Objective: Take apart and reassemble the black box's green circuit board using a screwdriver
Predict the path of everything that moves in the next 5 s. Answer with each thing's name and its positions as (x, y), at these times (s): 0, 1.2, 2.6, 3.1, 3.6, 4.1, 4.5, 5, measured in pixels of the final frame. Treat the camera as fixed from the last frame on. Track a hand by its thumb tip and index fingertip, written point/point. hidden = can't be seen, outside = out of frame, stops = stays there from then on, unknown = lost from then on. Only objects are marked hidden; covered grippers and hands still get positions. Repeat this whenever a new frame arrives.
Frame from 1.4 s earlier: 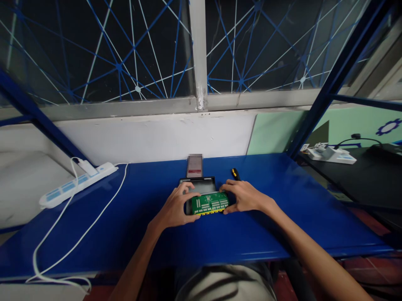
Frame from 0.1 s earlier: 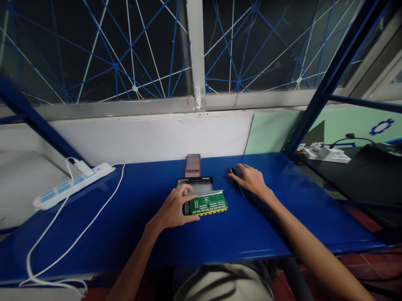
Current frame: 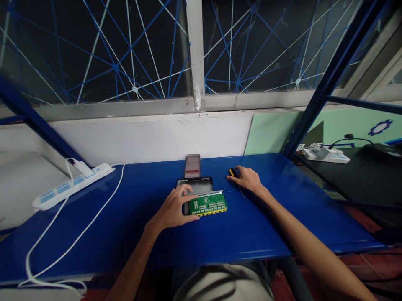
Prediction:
black and yellow screwdriver: (234, 173) (239, 163) (237, 163) (232, 168) (224, 172) (222, 173) stops
left hand: (197, 217)/(200, 198) (223, 201)/(223, 188) (221, 191)/(221, 194) stops
right hand: (228, 177)/(235, 171) (237, 163)/(239, 160) (237, 163)/(240, 158) (231, 169)/(234, 162) (223, 178)/(225, 165) (222, 180)/(222, 167) (217, 180)/(219, 165) (220, 179)/(215, 158)

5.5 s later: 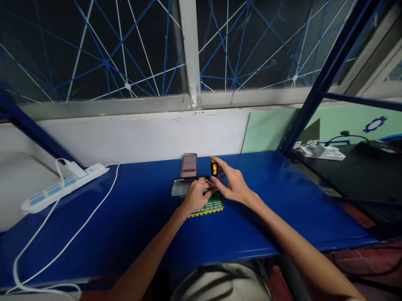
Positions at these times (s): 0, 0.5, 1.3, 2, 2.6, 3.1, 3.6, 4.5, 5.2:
black and yellow screwdriver: (214, 171) (216, 172) (216, 171) (217, 171) (216, 171) (215, 172) (215, 172) (232, 158) (229, 161)
right hand: (215, 179)/(212, 157) (213, 180)/(212, 158) (216, 179)/(213, 158) (217, 179)/(213, 158) (217, 179)/(213, 159) (216, 180)/(213, 159) (217, 180)/(212, 160) (230, 164)/(232, 147) (227, 167)/(229, 149)

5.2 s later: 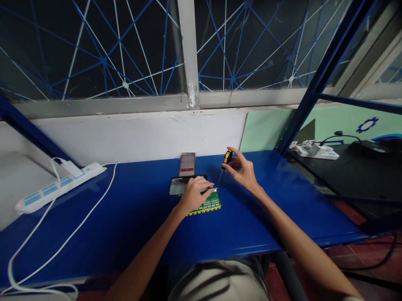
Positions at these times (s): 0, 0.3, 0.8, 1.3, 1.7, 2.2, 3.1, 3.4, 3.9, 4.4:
black and yellow screwdriver: (226, 160) (225, 160) (226, 159) (226, 159) (227, 159) (226, 160) (225, 160) (223, 161) (204, 177) (202, 182)
left hand: (214, 190)/(215, 188) (213, 189)/(213, 188) (211, 186)/(211, 186) (212, 186)/(210, 187) (212, 186)/(209, 187) (212, 186)/(208, 188) (214, 186)/(209, 188) (212, 186)/(211, 186) (203, 198)/(206, 198) (205, 203)/(204, 201)
right hand: (224, 166)/(227, 149) (223, 165)/(228, 148) (223, 166)/(230, 147) (224, 167)/(230, 147) (224, 166)/(231, 147) (223, 167)/(230, 148) (222, 168)/(230, 148) (221, 169)/(227, 149) (205, 186)/(201, 164) (203, 191)/(198, 171)

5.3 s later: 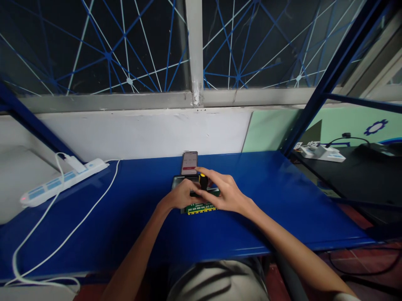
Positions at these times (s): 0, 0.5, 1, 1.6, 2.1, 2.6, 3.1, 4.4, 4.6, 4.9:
black and yellow screwdriver: (203, 182) (203, 182) (205, 181) (204, 181) (204, 181) (203, 181) (205, 181) (206, 179) (218, 166) (233, 157)
left hand: (208, 202)/(203, 205) (208, 201)/(205, 203) (208, 202)/(205, 203) (206, 202)/(205, 204) (207, 201)/(204, 204) (208, 199)/(205, 202) (208, 200)/(205, 201) (209, 200)/(208, 200) (209, 198)/(212, 190) (207, 195)/(211, 189)
right hand: (201, 192)/(196, 170) (203, 190)/(197, 170) (204, 190)/(199, 169) (207, 190)/(200, 170) (206, 190)/(200, 170) (206, 189)/(201, 169) (206, 189)/(200, 169) (204, 190)/(203, 169) (215, 175)/(218, 154) (230, 162)/(232, 147)

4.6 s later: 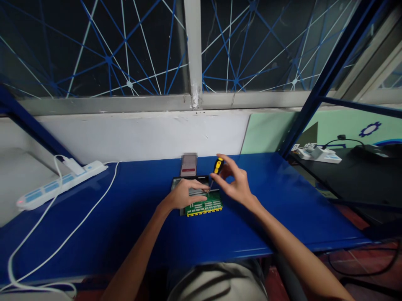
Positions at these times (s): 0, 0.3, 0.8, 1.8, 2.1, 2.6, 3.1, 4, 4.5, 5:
black and yellow screwdriver: (217, 168) (231, 159) (229, 160) (230, 160) (232, 158) (229, 159) stops
left hand: (208, 199)/(211, 192) (206, 196)/(210, 191) (207, 195)/(210, 193) (209, 188)/(210, 188) (206, 183)/(207, 184) (197, 176)/(201, 177) (198, 175)/(202, 175) (200, 175)/(202, 175) (200, 174)/(202, 175) (201, 177)/(204, 178)
right hand: (214, 176)/(217, 156) (229, 164)/(230, 149) (227, 166)/(228, 151) (226, 165)/(235, 147) (228, 161)/(241, 148) (226, 161)/(237, 150) (225, 161)/(237, 151) (224, 165)/(238, 153) stops

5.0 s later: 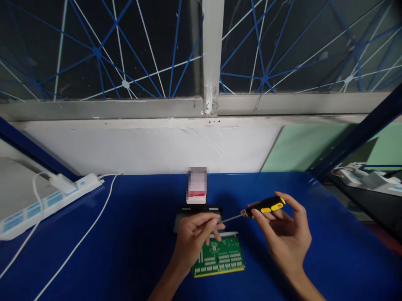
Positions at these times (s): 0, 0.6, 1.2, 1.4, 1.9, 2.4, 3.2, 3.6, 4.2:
black and yellow screwdriver: (262, 207) (255, 209) (214, 224) (204, 233) (201, 231) (199, 233) (196, 228) (199, 228) (200, 227)
left hand: (218, 221)/(221, 220) (215, 225)/(224, 226) (211, 248)/(215, 252) (205, 250)/(210, 251) (202, 243)/(207, 245) (203, 243)/(202, 247) (203, 241)/(197, 246) (205, 245)/(207, 242) (205, 245)/(207, 243)
right hand: (257, 214)/(277, 195) (249, 218)/(267, 194) (211, 239)/(210, 206) (204, 247)/(200, 218) (202, 243)/(198, 215) (199, 246)/(195, 218) (188, 242)/(182, 215) (204, 237)/(184, 223) (203, 237)/(183, 222)

